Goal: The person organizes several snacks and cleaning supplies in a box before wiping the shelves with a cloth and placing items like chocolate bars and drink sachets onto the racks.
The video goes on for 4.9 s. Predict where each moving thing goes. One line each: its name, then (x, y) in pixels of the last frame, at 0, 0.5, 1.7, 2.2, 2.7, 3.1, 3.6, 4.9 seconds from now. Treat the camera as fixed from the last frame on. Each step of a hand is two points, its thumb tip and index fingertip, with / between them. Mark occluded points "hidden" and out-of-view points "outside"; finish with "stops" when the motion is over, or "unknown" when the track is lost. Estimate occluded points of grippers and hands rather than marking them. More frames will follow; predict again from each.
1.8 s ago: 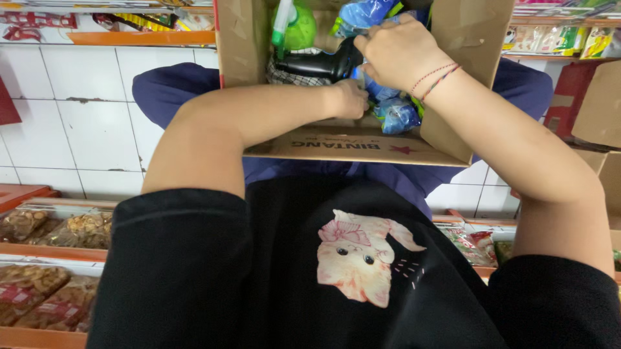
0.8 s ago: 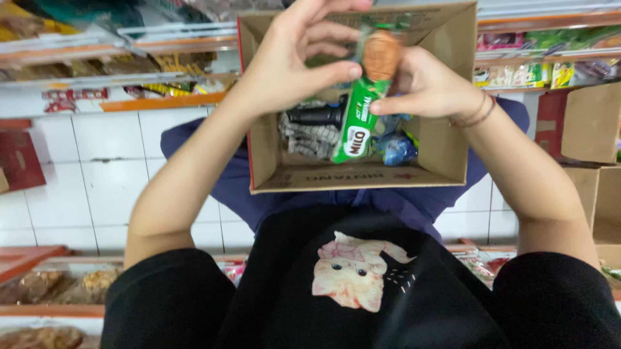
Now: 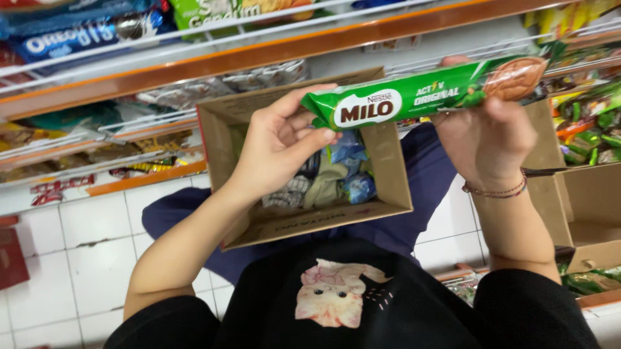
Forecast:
green Milo biscuit pack: (427, 94) (490, 12) outside outside outside outside hidden hidden
green spray bottle: (241, 134) (241, 134) (241, 134) (241, 134) (241, 134) (241, 134) (241, 134) (236, 118)
blue sachet with lime edges: (299, 92) (299, 92) (299, 92) (299, 92) (299, 92) (299, 92) (302, 96) (232, 112)
blue sachet with dark label: hidden hidden hidden hidden hidden hidden (330, 108) (309, 128)
left hand: (330, 136)/(334, 89) (377, 64)/(368, 41) (459, 38)/outside (457, 42)/outside (437, 75)/outside (366, 112)/(391, 67) (292, 138)/(299, 124) (257, 137)/(252, 129)
right hand: (492, 108)/(454, 71) (539, 42)/(562, 19) outside outside outside (471, 2)/outside (325, 97)/(319, 85) (319, 124)/(315, 109)

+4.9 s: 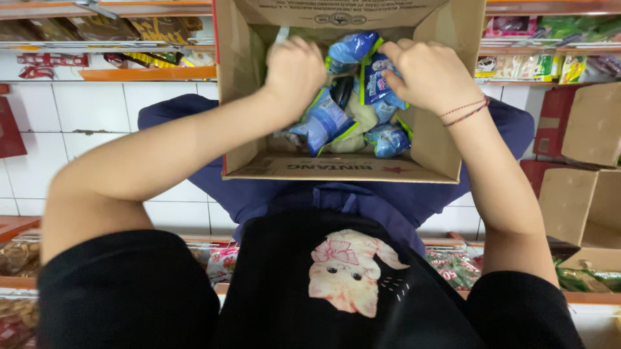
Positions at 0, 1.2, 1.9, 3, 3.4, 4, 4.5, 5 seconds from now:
open Bintang cardboard box: (344, 92) (344, 92) (356, 94) (342, 120) (329, 121) (222, 164) outside (70, 255)
green spray bottle: (281, 39) (418, 110) (434, 98) (433, 124) (398, 129) (302, 163) outside (86, 216)
blue sachet with dark label: (380, 81) (362, 88) stops
left hand: (302, 70)/(298, 58) (310, 35)/outside (239, 73)/(226, 56) (246, 38)/(255, 11) (212, 57)/(215, 15) (47, 201)/(29, 184) outside (6, 339)/outside
right hand: (386, 76)/(387, 55) (418, 75)/(412, 48) (490, 40)/(474, 25) (494, 78)/(492, 50) (441, 109)/(433, 85) (384, 135)/(362, 108) outside (64, 211)/(68, 202)

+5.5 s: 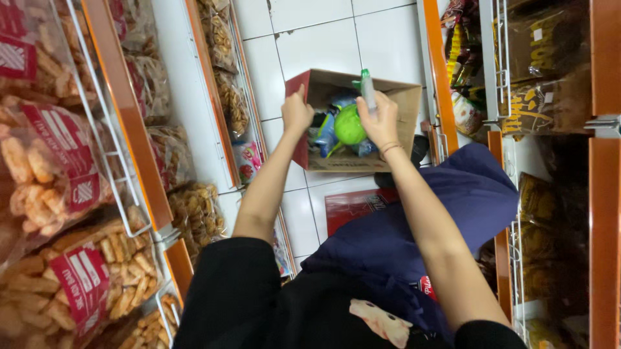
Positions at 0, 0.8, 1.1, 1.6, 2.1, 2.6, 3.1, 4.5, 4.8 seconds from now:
open Bintang cardboard box: (351, 121) (382, 85) stops
green spray bottle: (355, 118) (372, 100) (459, 87) (599, 180) (579, 189) (596, 226) (596, 272) outside outside
left hand: (305, 105)/(301, 85) (361, 112)/(362, 57) (471, 95)/(477, 45) outside outside outside outside outside outside
right hand: (359, 99)/(364, 98) (378, 74)/(389, 79) (438, 111)/(469, 85) (521, 192)/outside (518, 184)/(574, 178) (533, 207)/(595, 208) (548, 241)/(611, 259) outside outside

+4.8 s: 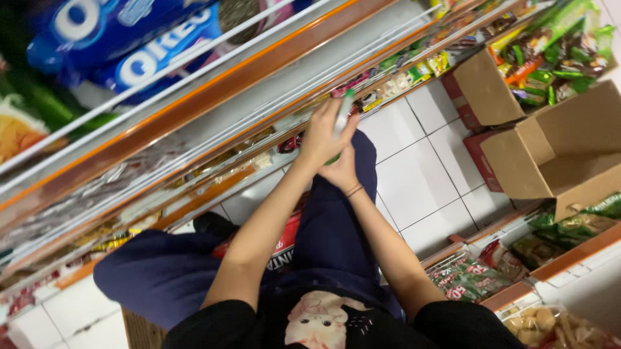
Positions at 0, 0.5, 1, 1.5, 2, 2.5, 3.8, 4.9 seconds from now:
green spray bottle: (337, 136) (107, 280) outside outside outside outside outside outside
beige cleaning cloth: hidden hidden hidden hidden hidden hidden (225, 264) (91, 345)
left hand: (356, 118)/(345, 103) (247, 171)/(235, 164) (115, 251)/(108, 247) (46, 311)/(43, 306) outside (157, 331)/(143, 342) (225, 243)/(228, 247) outside
right hand: (310, 161)/(327, 130) (253, 217)/(248, 171) (186, 262)/(148, 241) (141, 300)/(96, 289) (73, 334)/outside (162, 317)/(133, 322) (197, 270)/(191, 273) (120, 318)/(112, 319)

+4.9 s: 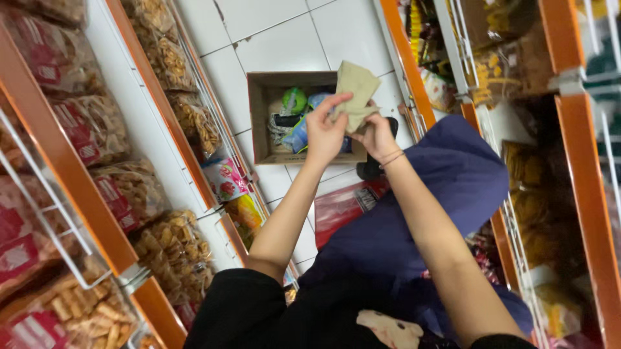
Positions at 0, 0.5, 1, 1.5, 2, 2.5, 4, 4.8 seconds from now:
beige cleaning cloth: (355, 94) (391, 121) (481, 37) (488, 24) (490, 50) (487, 113) (497, 86) (507, 90)
left hand: (344, 115)/(348, 93) (383, 149)/(392, 95) (491, 64)/(483, 20) (503, 55)/(478, 22) (505, 81)/(487, 41) (482, 130)/(502, 107) (488, 84)/(508, 83) (491, 128)/(513, 101)
right hand: (367, 118)/(361, 97) (404, 111)/(398, 98) (491, 179)/(509, 168) (494, 184)/(505, 178) (499, 204)/(518, 195) (505, 223)/(533, 213) (508, 226)/(548, 226) (514, 252)/(547, 252)

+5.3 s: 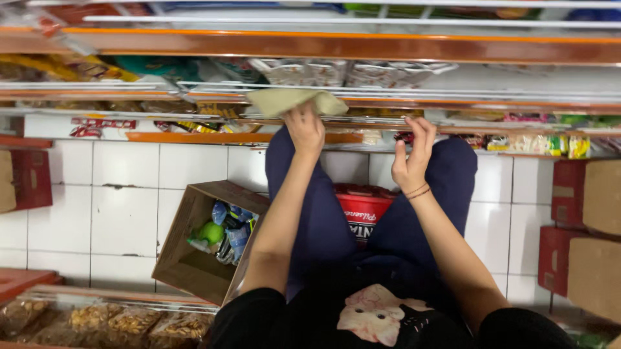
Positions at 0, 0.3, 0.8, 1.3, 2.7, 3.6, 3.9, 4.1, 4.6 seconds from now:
beige cleaning cloth: (296, 101) (435, 101) (392, 102) (526, 104) outside (597, 122) (551, 99) (529, 90) (552, 109)
left hand: (316, 114)/(314, 96) (428, 122)/(442, 113) (387, 118)/(407, 107) (498, 121)/(520, 109) (595, 139)/(620, 123) (561, 139)/(584, 122) (520, 123)/(560, 108) (512, 114)/(532, 99) (533, 131)/(557, 109)
right hand: (401, 140)/(408, 119) (465, 143)/(480, 125) (518, 147)/(537, 130) (560, 140)/(576, 125) outside (607, 167)/(620, 160) (585, 133)/(616, 107) (580, 126)/(615, 96) (571, 133)/(586, 112)

